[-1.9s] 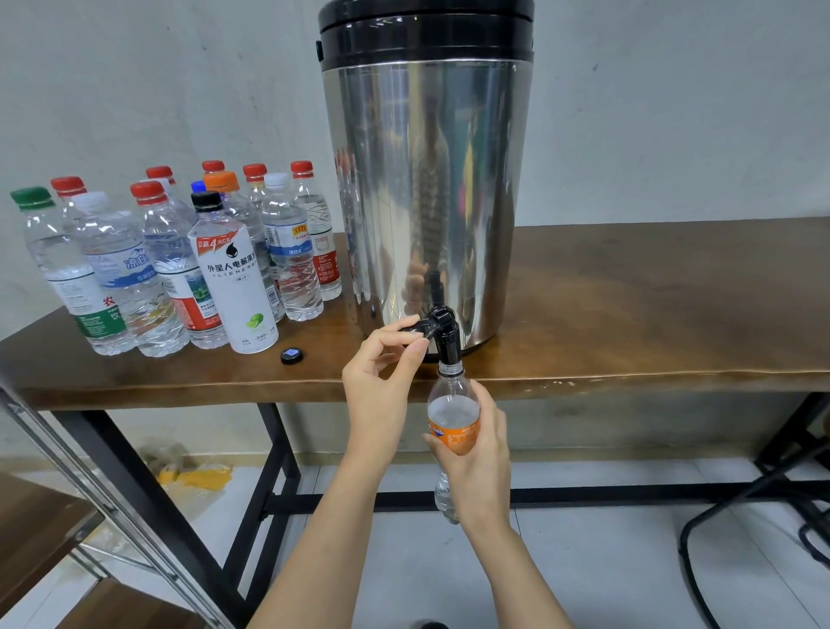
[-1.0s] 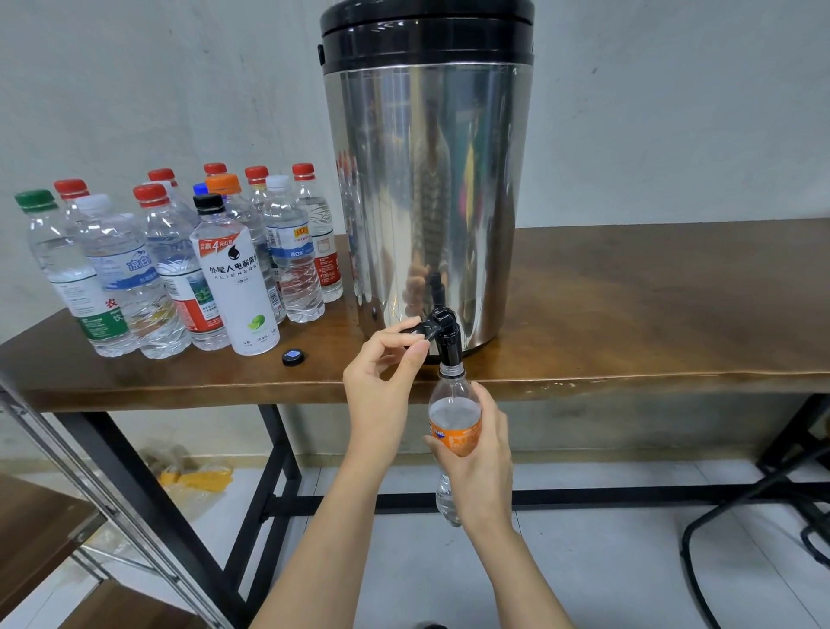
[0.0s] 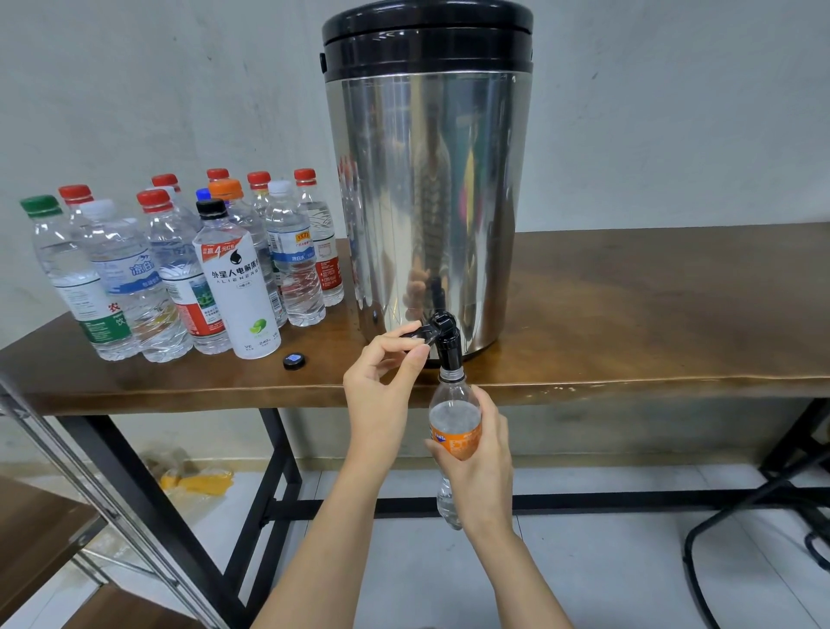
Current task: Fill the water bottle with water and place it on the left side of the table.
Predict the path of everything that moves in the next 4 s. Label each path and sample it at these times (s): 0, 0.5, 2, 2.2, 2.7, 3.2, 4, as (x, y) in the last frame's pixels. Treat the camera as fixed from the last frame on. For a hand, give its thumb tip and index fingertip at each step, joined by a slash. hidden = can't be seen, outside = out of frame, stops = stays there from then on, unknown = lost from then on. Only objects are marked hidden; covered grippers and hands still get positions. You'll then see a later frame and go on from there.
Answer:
black dispenser tap lever: (428, 333) (428, 334) (423, 344) (424, 345) (425, 344) (437, 326) (439, 302)
left hand: (422, 347)/(425, 346) (421, 346)/(428, 341) (427, 357)/(432, 331) (426, 355)/(431, 330) (424, 353)/(432, 328) (418, 353)/(433, 327) (337, 288)/(344, 285)

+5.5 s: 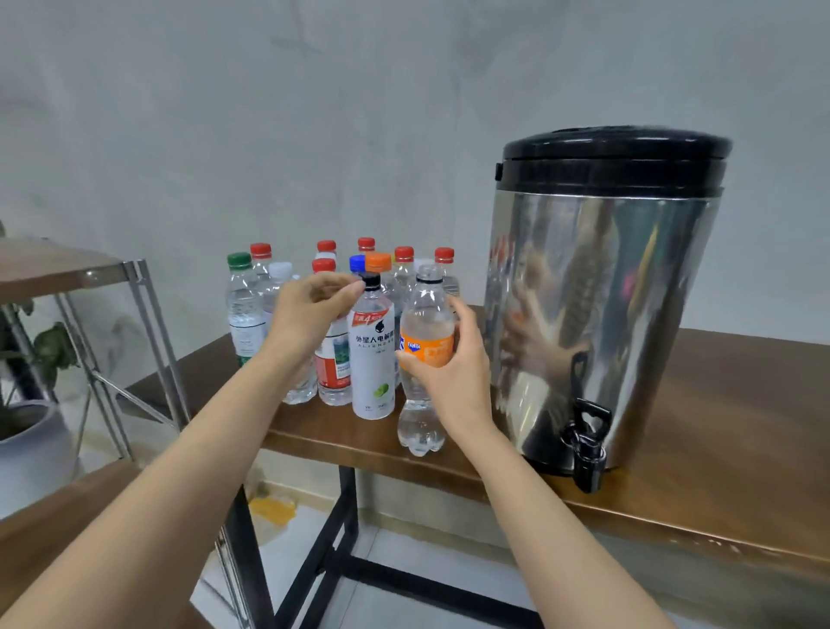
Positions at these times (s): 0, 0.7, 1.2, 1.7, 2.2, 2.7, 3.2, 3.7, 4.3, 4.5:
clear bottle with orange label: (425, 361) (422, 348) (424, 349) (425, 349) (421, 349) (419, 351) (416, 350) (413, 332) stops
black bottle cap: (355, 281) (425, 262) (426, 265) (427, 268) (421, 266) (421, 271) (420, 269) (416, 259) stops
left hand: (359, 284)/(360, 280) (423, 269)/(422, 258) (433, 272)/(426, 262) (419, 267)/(428, 258) (435, 262)/(423, 248) (421, 259)/(419, 247) (422, 265)/(413, 250) (374, 297)/(366, 263) (389, 335)/(367, 261) (389, 340)/(370, 267)
right hand: (391, 351)/(444, 292) (392, 353)/(439, 296) (391, 354)/(438, 297) (392, 353)/(440, 296) (393, 353)/(439, 296) (394, 354)/(441, 295) (392, 356)/(438, 294) (393, 339)/(441, 283) (401, 319)/(420, 237) (397, 328)/(414, 247)

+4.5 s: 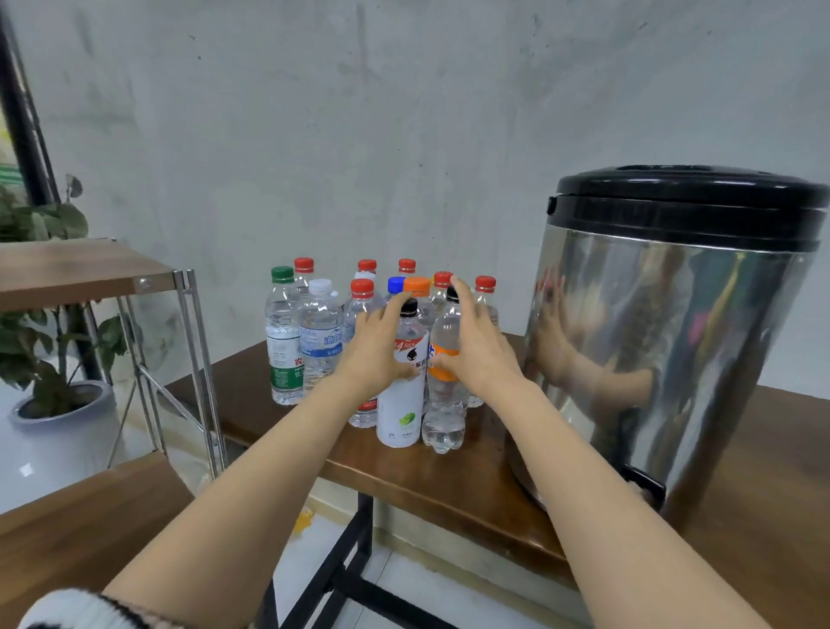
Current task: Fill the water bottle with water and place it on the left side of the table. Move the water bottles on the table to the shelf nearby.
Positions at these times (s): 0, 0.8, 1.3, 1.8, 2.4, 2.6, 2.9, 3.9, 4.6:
clear bottle with orange label: (446, 372) (344, 406) (76, 516) outside outside outside stops
black bottle cap: (454, 293) (323, 331) (33, 418) outside outside outside stops
white-label bottle with black cap: (403, 376) (265, 414) outside outside outside outside outside outside outside
left hand: (420, 370)/(407, 293) (302, 413)/(258, 323) (9, 531)/outside outside outside outside outside (147, 472)/(151, 424) (338, 332)/(327, 269)
right hand: (430, 358)/(455, 277) (308, 404)/(315, 310) (4, 522)/(14, 397) outside outside outside outside (205, 465)/(191, 419) (337, 328)/(355, 253)

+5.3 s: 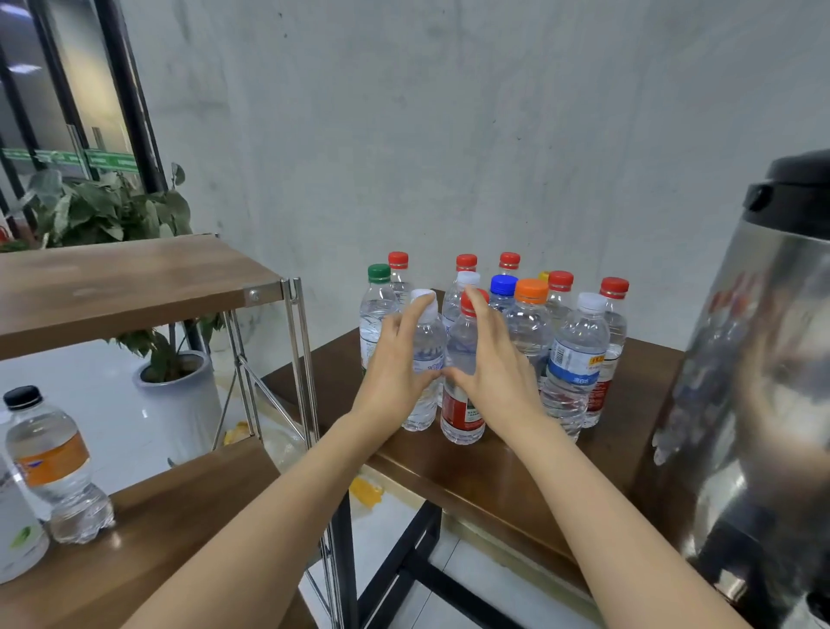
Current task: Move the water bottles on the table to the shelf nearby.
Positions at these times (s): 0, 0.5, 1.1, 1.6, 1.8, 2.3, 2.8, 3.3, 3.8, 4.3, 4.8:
blue-label bottle with white cap: (423, 362) (412, 385) (194, 528) (127, 495) (140, 472) (152, 439) (152, 436) (144, 439) stops
red-label bottle with red cap: (466, 370) (462, 398) (263, 515) (193, 469) (201, 456) (199, 424) stops
left hand: (446, 366)/(431, 294) (431, 405)/(420, 320) (218, 530)/(175, 425) (149, 480)/(98, 415) (159, 461)/(110, 402) (170, 429)/(126, 378) (168, 433)/(113, 382) (133, 499)/(137, 460) (347, 401)/(349, 375) (401, 295)/(402, 260) (409, 322)/(391, 266)
right hand: (442, 366)/(470, 283) (437, 404)/(456, 322) (221, 527)/(218, 421) (153, 470)/(171, 392) (165, 459)/(180, 388) (174, 426)/(177, 363) (170, 427)/(175, 354) (167, 477)/(156, 437) (403, 374)/(403, 348) (452, 298)/(452, 262) (422, 332)/(447, 277)

